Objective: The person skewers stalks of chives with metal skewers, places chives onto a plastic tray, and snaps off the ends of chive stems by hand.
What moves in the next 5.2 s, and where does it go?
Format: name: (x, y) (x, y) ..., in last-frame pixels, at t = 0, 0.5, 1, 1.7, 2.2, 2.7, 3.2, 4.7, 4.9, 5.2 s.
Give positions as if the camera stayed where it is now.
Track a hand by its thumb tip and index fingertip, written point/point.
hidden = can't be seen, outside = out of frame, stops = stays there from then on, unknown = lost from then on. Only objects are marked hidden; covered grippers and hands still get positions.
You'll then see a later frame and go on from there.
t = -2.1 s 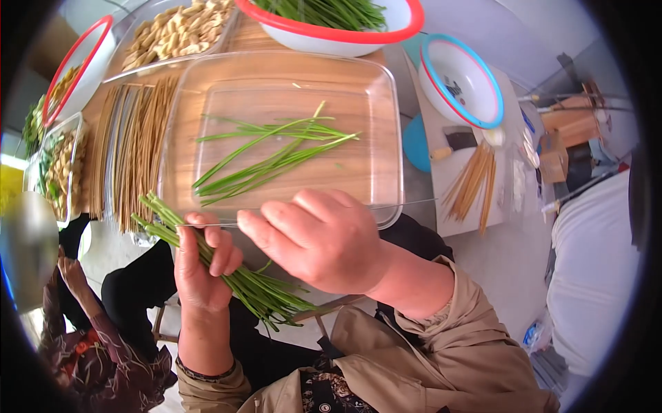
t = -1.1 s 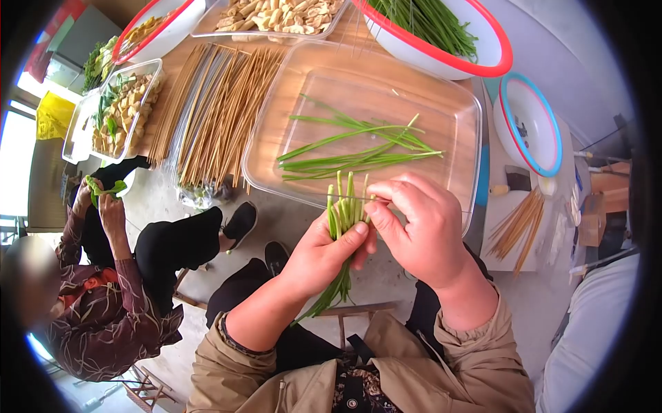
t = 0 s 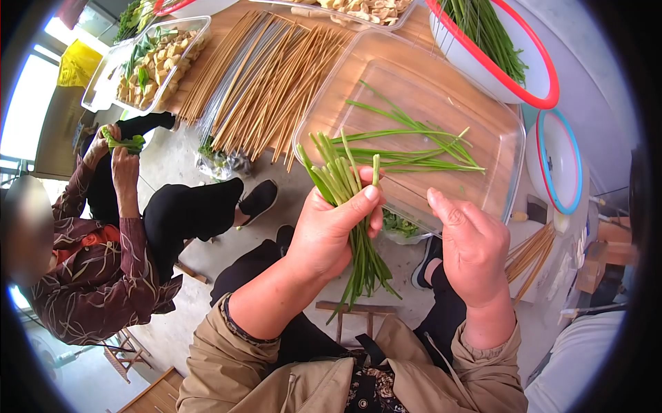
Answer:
bunch of green chives: (350, 212) (347, 211) (361, 212) (371, 222) (348, 215) (336, 216) (346, 219) (336, 219) (338, 219) (336, 213)
thin metal skewer: (428, 206) (427, 205) (435, 206) (448, 199) (433, 206) (423, 208) (420, 214) hidden hidden (417, 209)
left hand: (373, 189)/(372, 174) (374, 190)/(371, 177) (393, 204)/(392, 192) (400, 211)/(409, 204) (374, 193)/(382, 188) (360, 186)/(367, 188) (373, 195)/(375, 197) (356, 193)/(377, 204) stops
right hand: (448, 221)/(432, 191) (448, 222)/(431, 191) (445, 225)/(431, 192) (458, 203)/(450, 182) (445, 217)/(435, 197) (441, 220)/(430, 202) (439, 224)/(427, 205) unknown

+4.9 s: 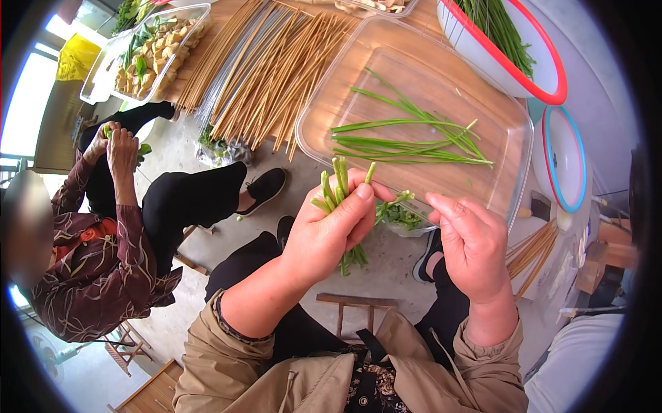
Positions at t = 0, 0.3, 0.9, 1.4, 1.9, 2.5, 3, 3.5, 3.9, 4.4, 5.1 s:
bunch of green chives: (342, 212) (340, 205) (357, 210) (346, 203) (318, 200) (333, 207) (333, 209) (332, 208) (332, 207) (333, 203) (339, 205)
left hand: (365, 186)/(386, 198) (368, 186)/(388, 196) (382, 196)/(392, 202) (373, 183)/(386, 191) (334, 169)/(362, 163) (358, 192)/(354, 176) (359, 196)/(360, 179) (356, 192)/(357, 175) (357, 193)/(354, 175) (359, 195)/(356, 178) (368, 200)/(362, 186)

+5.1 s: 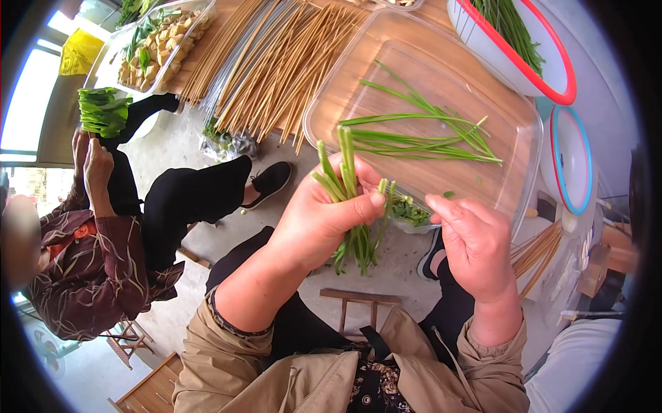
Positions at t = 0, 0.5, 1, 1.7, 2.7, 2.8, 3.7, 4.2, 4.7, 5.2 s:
bunch of green chives: (350, 202) (338, 192) (297, 208) (289, 192) (317, 227) (316, 228) (316, 223) (318, 227) (315, 225) (325, 215)
thin metal skewer: (428, 205) (437, 199) (465, 182) (481, 177) (417, 209) (415, 210) (415, 210) (413, 210) stops
left hand: (380, 197)/(374, 182) (359, 169)/(378, 166) (309, 181)/(316, 176) (302, 179)/(291, 175) (349, 201)/(374, 189) (348, 202)/(373, 189) (343, 196)/(353, 188) (346, 198)/(349, 191) (346, 199)/(341, 195) (363, 202)/(358, 203)
right hand: (448, 218)/(434, 197) (457, 212)/(446, 193) (481, 202)/(473, 183) (492, 199)/(483, 179) (435, 223)/(425, 205) (434, 222)/(424, 206) (434, 223)/(423, 206) (434, 224)/(421, 205) (433, 224)/(421, 206) (427, 223)/(415, 205)

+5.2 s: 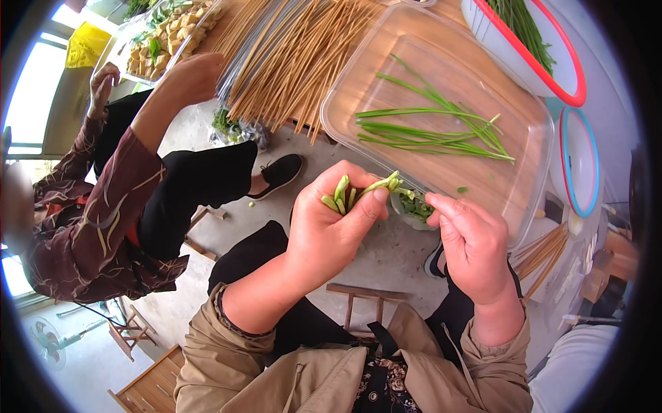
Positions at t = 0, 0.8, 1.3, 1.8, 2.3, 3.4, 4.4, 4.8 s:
bunch of green chives: (343, 203) (313, 188) (345, 209) (342, 212) (342, 205) (351, 199) (342, 211) (341, 251)
thin metal skewer: (426, 199) (454, 192) (437, 204) (433, 203) (432, 202) (433, 201) (461, 184) (414, 215)
left hand: (383, 191)/(377, 192) (337, 165)/(354, 152) (377, 189)/(388, 200) (378, 186)/(389, 201) (380, 188)/(387, 198) (379, 181)/(380, 191) (357, 173)/(356, 167) (308, 186)/(359, 204)
right hand: (444, 215)/(434, 196) (472, 206)/(464, 191) (457, 217)/(447, 200) (453, 217)/(442, 198) (450, 218)/(441, 197) (451, 214)/(441, 196) (478, 200)/(466, 187) (411, 262)/(411, 231)

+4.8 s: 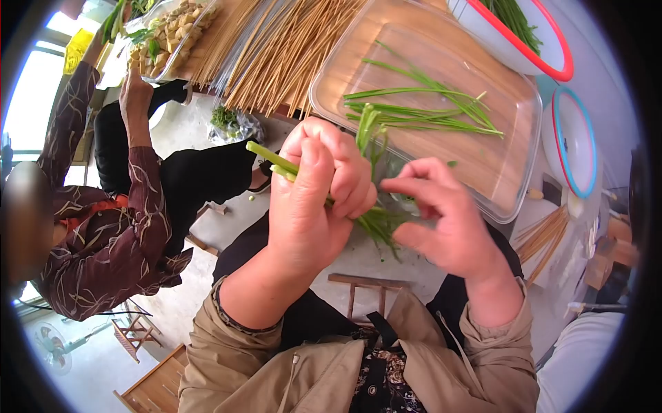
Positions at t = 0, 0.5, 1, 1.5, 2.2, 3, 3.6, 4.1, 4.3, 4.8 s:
bunch of green chives: (323, 194) (402, 151) (346, 163) (361, 175) (354, 174) (350, 177) (351, 175) (349, 164) (359, 170) (358, 176)
thin metal skewer: (398, 176) (422, 175) (444, 175) (447, 186) (445, 187) (442, 189) (446, 187) (449, 185) (445, 181) (437, 185)
left hand: (289, 133)/(338, 152) (418, 165)/(423, 149) (361, 136)/(382, 135) (389, 173)/(400, 160) (391, 170)/(392, 163) (392, 171)/(390, 170) (393, 175)/(388, 174) (370, 151)/(387, 160) (384, 160)/(396, 149) (388, 171)/(385, 172)
right hand: (399, 221)/(398, 193) (410, 224)/(410, 194) (461, 207)/(458, 180) (465, 202)/(454, 184) unknown

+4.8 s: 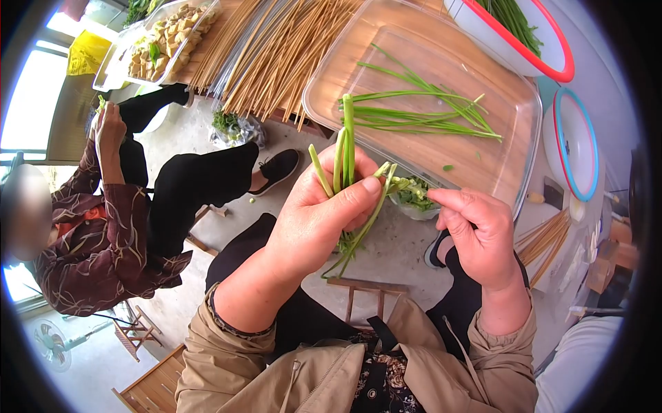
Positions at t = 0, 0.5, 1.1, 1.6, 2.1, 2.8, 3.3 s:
bunch of green chives: (344, 184) (341, 185) (344, 186) (340, 186) (338, 186) (343, 184) (317, 172)
thin metal skewer: (428, 192) (427, 192) (425, 192) (425, 193) (425, 192) (424, 192) (440, 184)
left hand: (375, 179)/(372, 179) (373, 180)/(371, 178) (380, 186)/(374, 187) (375, 186)/(374, 179) (374, 181)/(369, 175) (373, 177)/(373, 181) (333, 156)/(337, 158)

